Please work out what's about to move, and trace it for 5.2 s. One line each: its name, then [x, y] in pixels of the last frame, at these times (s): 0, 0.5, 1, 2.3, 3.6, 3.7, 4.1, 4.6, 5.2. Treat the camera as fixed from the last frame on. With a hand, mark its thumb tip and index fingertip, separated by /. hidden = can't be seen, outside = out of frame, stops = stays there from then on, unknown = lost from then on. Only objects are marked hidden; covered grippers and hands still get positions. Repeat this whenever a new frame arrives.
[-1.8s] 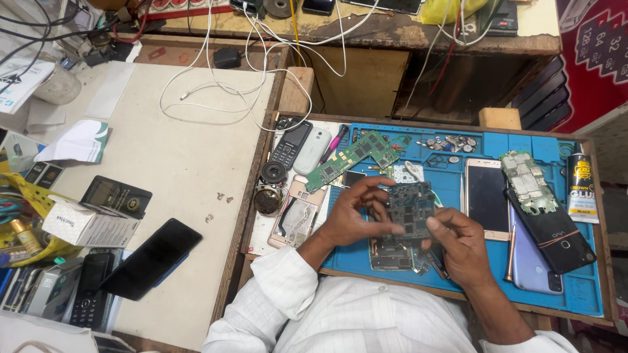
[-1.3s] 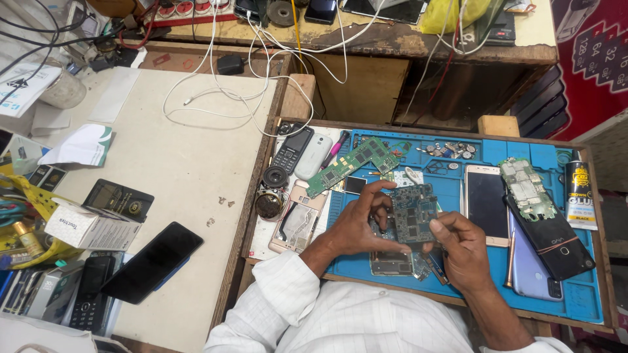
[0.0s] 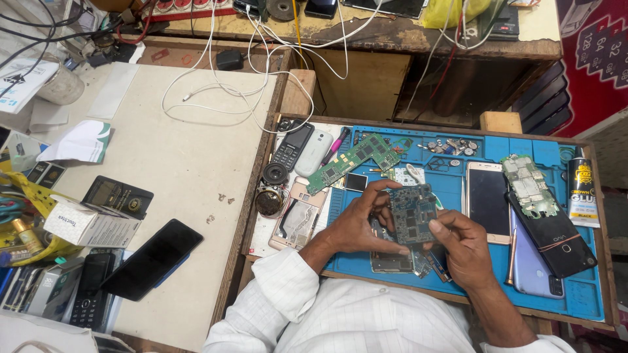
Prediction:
blue phone circuit board: [413, 212] [412, 212] [410, 216] [405, 222] [416, 210] [416, 210] [415, 211] [412, 205] [424, 217]
left hand: [402, 254]/[400, 183] [401, 254]/[397, 185] [401, 259]/[403, 185] [398, 268]/[407, 191] [400, 252]/[400, 179] [400, 251]/[399, 179] [401, 250]/[394, 180] [401, 246]/[387, 179] [402, 238]/[387, 211]
right hand: [435, 226]/[430, 233] [434, 226]/[429, 233] [432, 227]/[427, 237] [428, 230]/[421, 239] [436, 224]/[430, 232] [436, 224]/[430, 230] [436, 224]/[429, 231] [432, 225]/[426, 231] [457, 215]/[448, 220]

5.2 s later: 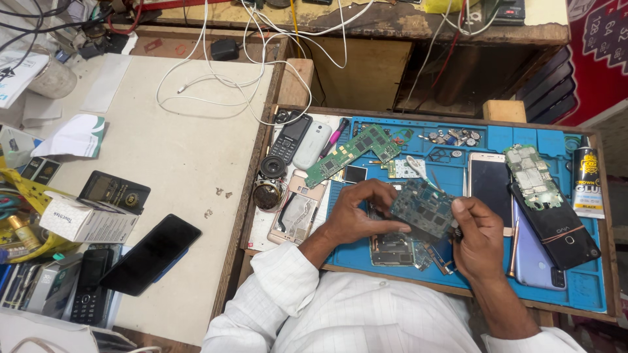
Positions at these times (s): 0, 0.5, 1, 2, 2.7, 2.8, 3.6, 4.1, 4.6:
blue phone circuit board: [425, 209] [410, 221] [384, 179] [396, 174] [394, 170] [393, 172] [394, 184] stops
black and white precision screwdriver: hidden hidden [441, 211] [448, 212] [441, 217] [440, 220] [455, 229] [443, 232] [451, 228]
left hand: [403, 230]/[387, 203] [405, 248]/[413, 195] [394, 204]/[373, 153] [401, 199]/[386, 149] [400, 197]/[383, 148] [399, 199]/[383, 151] [398, 212]/[384, 162] stops
right hand: [459, 206]/[450, 211] [441, 213]/[434, 216] [425, 244]/[439, 195] [435, 211]/[433, 194] [429, 216]/[426, 200] [429, 219]/[426, 203] [441, 227]/[440, 212] [431, 231]/[430, 216] [438, 226]/[439, 210]

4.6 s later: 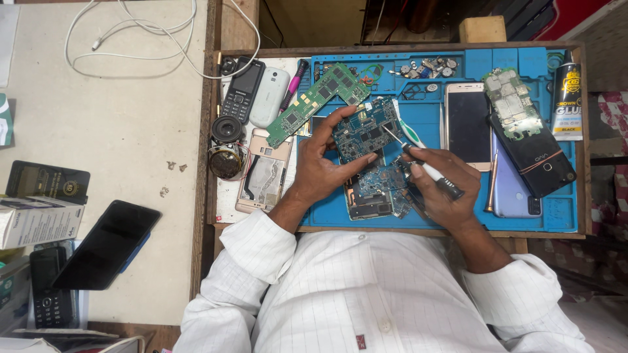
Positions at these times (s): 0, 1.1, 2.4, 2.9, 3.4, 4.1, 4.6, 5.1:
blue phone circuit board: [366, 130] [364, 128] [390, 152] [396, 148] [394, 145] stops
black and white precision screwdriver: [427, 168] [440, 156] [444, 136] [448, 138] [445, 137] [441, 139] stops
left hand: [372, 160]/[354, 108] [370, 158]/[351, 106] [380, 184]/[386, 129] [382, 177]/[382, 118] [380, 173]/[373, 120] stops
right hand: [414, 167]/[414, 150] [429, 157]/[427, 140] [422, 171]/[433, 124] [413, 172]/[436, 124] [410, 171]/[433, 123] [407, 170]/[428, 126] stops

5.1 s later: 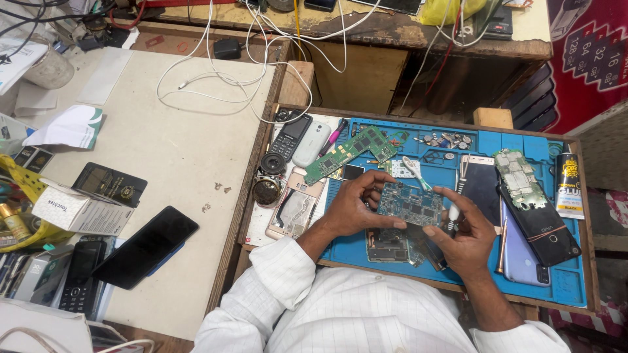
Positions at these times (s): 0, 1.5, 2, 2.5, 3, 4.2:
left hand: [400, 227]/[394, 182] [401, 226]/[401, 185] [401, 226]/[398, 185] [399, 223]/[394, 180] [398, 228]/[398, 182] [390, 207]/[396, 179]
right hand: [425, 228]/[444, 193] [434, 225]/[452, 192] [432, 226]/[449, 193] [425, 229]/[444, 193] [423, 232]/[446, 194] [420, 226]/[419, 226]

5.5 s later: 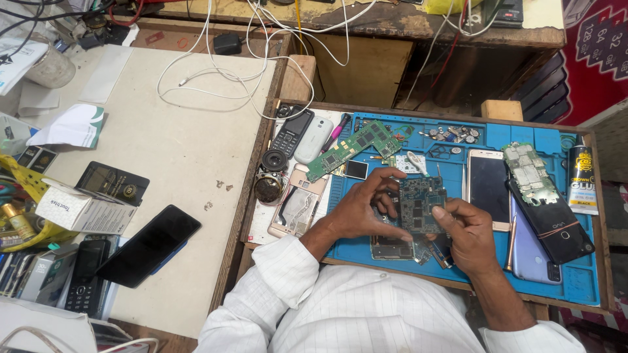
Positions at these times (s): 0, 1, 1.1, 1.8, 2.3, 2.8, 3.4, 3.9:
blue phone circuit board: [422, 205] [421, 208] [420, 209] [418, 210] [417, 213] [414, 215] stops
left hand: [404, 243]/[403, 174] [404, 247]/[400, 180] [403, 249]/[402, 179] [403, 249]/[402, 180] [403, 253]/[409, 181] [401, 254]/[406, 184] [400, 261]/[413, 184] [399, 259]/[413, 185]
right hand: [438, 213]/[434, 221] [437, 215]/[433, 223] [436, 216]/[432, 224] [436, 216]/[432, 224] [433, 218]/[429, 225] [431, 221]/[427, 228] [430, 222]/[424, 230] [427, 221]/[421, 230]

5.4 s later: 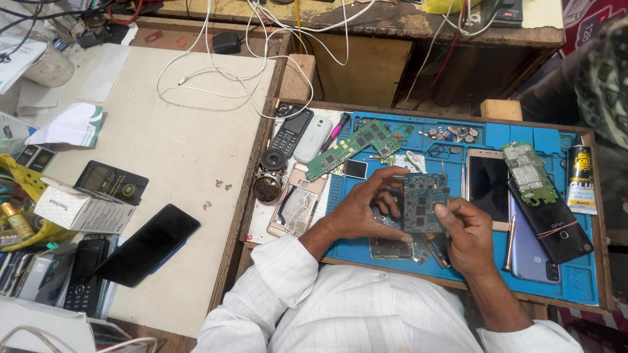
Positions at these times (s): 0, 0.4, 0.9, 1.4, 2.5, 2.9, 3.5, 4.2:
blue phone circuit board: [426, 203] [425, 204] [418, 207] [420, 207] [419, 205] [423, 204] [422, 204] [445, 206]
black and white precision screwdriver: [446, 192] [446, 192] [438, 190] hidden hidden hidden hidden [473, 193]
left hand: [404, 243]/[407, 171] [404, 243]/[403, 174] [403, 244]/[397, 179] [403, 247]/[405, 177] [405, 245]/[403, 175] [409, 247]/[412, 171] [412, 248]/[413, 171] [420, 228]/[415, 197]
right hand: [439, 210]/[434, 218] [439, 211]/[434, 219] [433, 214]/[428, 221] [432, 215]/[425, 222] [429, 217]/[418, 214] [433, 215]/[422, 214] [434, 214]/[426, 218] [479, 202]/[472, 213]

